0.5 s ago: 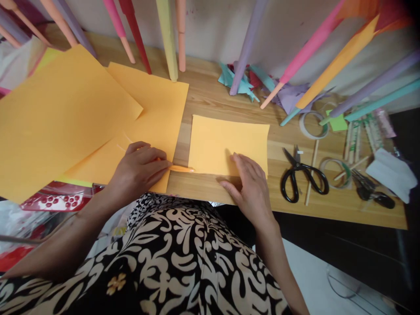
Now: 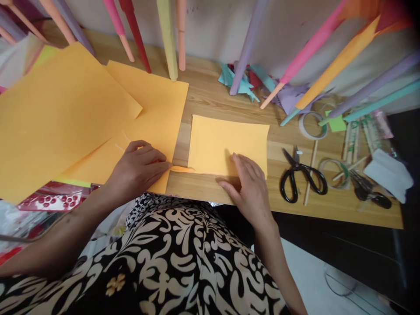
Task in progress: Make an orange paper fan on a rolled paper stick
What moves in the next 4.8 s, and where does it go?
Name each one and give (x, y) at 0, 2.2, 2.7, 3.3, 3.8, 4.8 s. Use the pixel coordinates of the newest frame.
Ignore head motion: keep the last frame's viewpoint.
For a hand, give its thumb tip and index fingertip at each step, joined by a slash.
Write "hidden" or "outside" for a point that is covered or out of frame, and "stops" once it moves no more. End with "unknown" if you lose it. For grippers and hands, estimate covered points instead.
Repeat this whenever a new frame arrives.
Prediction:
narrow folded orange paper strip: (175, 169) hidden (186, 171) stops
thin wooden stick: (310, 173) (314, 175) (398, 170) (238, 177) (233, 175) (231, 177)
right hand: (220, 181)/(231, 154) (326, 163)/(322, 165) (395, 161)/(386, 160) (231, 176)/(223, 177) (226, 174)/(218, 174) (227, 175)/(219, 176)

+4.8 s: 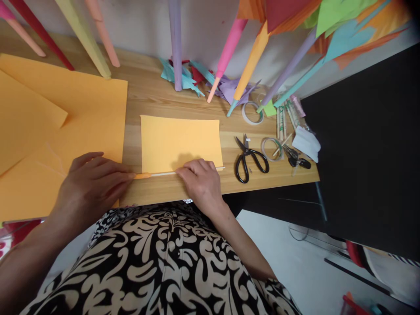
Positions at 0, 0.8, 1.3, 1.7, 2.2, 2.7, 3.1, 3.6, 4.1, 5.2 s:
small orange paper rectangle: (182, 144) (182, 144) (182, 144) (182, 144) (182, 144) (182, 144) (182, 144) (181, 148) (186, 160) (184, 160)
narrow folded orange paper strip: (137, 176) (137, 177) (138, 176) (138, 177) (137, 177) (135, 178) (135, 181) (132, 180) (127, 183) (140, 183)
thin wooden stick: (188, 171) (187, 172) (187, 173) (186, 174) (191, 173) (185, 174) (184, 175) (184, 174) (183, 184) (183, 186)
left hand: (126, 179)/(134, 178) (126, 179)/(132, 180) (125, 179)/(133, 179) (125, 180)/(133, 179) (128, 176)/(135, 180) (127, 177)/(135, 178) (126, 181)/(132, 183) (121, 179)/(126, 181) (117, 181)/(125, 183) (134, 182)/(138, 186)
right hand: (184, 171)/(178, 173) (231, 173)/(225, 168) (229, 175)/(219, 169) (229, 179)/(217, 171) (231, 178)/(221, 167) (216, 180)/(212, 165) (215, 182)/(214, 165) (207, 175)/(205, 169) (213, 185)/(205, 184) (213, 190)/(212, 187)

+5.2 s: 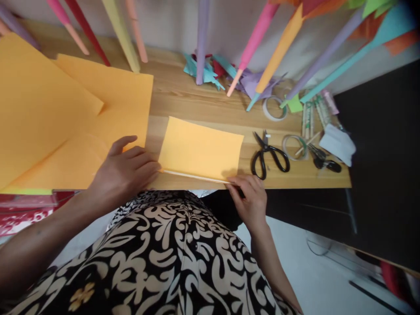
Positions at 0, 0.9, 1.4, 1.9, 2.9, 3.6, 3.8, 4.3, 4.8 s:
left hand: (156, 167)/(159, 171) (161, 161)/(162, 169) (159, 157)/(163, 167) (160, 158)/(164, 166) (157, 153)/(160, 164) (160, 156)/(163, 157) (155, 158)/(160, 160) (155, 160)/(162, 164) (158, 160)/(163, 163)
right hand: (228, 184)/(228, 181) (236, 183)/(238, 180) (237, 182)/(238, 179) (238, 183)/(238, 179) (250, 182)/(247, 174) (218, 180)/(207, 175) (218, 179)/(207, 175) (237, 181)/(237, 177) (238, 184)/(233, 182)

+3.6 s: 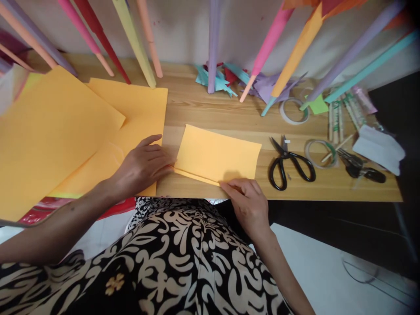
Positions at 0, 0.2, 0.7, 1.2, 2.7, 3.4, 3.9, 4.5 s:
right hand: (231, 189)/(220, 184) (231, 188)/(220, 184) (253, 191)/(252, 187) (254, 194)/(248, 192) (253, 187)/(252, 192) (253, 188)/(251, 183) (254, 183)/(251, 182) (257, 183)/(255, 174)

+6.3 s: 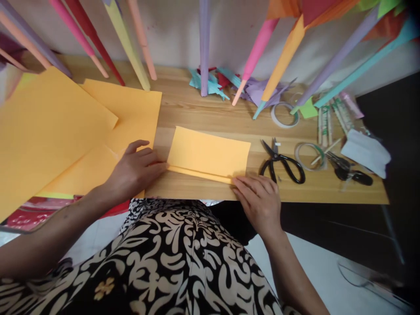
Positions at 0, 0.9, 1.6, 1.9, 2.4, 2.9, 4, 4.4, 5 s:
small orange paper rectangle: (209, 156) (212, 155) (217, 159) (216, 159) (212, 162) (210, 161) (208, 158) stops
left hand: (160, 164)/(166, 169) (168, 159)/(168, 165) (182, 143)/(191, 150) (179, 145)/(191, 149) (162, 166)/(167, 168) (164, 164)/(167, 167) (162, 166)/(168, 170) (161, 166)/(167, 168) (162, 165)/(169, 164)
right hand: (236, 187)/(232, 180) (191, 175)/(190, 166) (178, 168)/(178, 169) (177, 169)/(179, 172) (175, 171)/(179, 172) (170, 178)/(177, 160) (246, 191)/(239, 187) (241, 193)/(238, 186) (243, 188)/(242, 186)

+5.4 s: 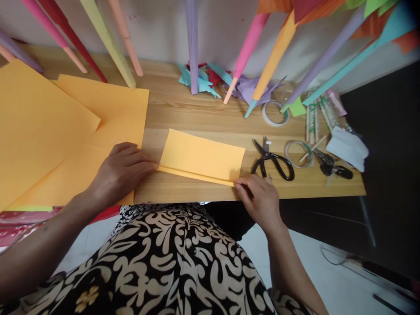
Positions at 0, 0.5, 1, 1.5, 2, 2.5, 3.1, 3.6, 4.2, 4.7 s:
left hand: (150, 166)/(157, 169) (150, 166)/(157, 167) (154, 163)/(158, 166) (157, 160)/(160, 163) (159, 162)/(160, 165) (158, 160)/(161, 163) (154, 158)/(162, 162) (158, 160)/(162, 162) (159, 157)/(159, 163) (162, 150)/(162, 155)
right hand: (237, 184)/(236, 186) (242, 181)/(237, 179) (236, 185)/(233, 180) (235, 183)/(234, 180) (234, 184)/(233, 182) (237, 181)/(236, 183) (238, 176)/(235, 176) stops

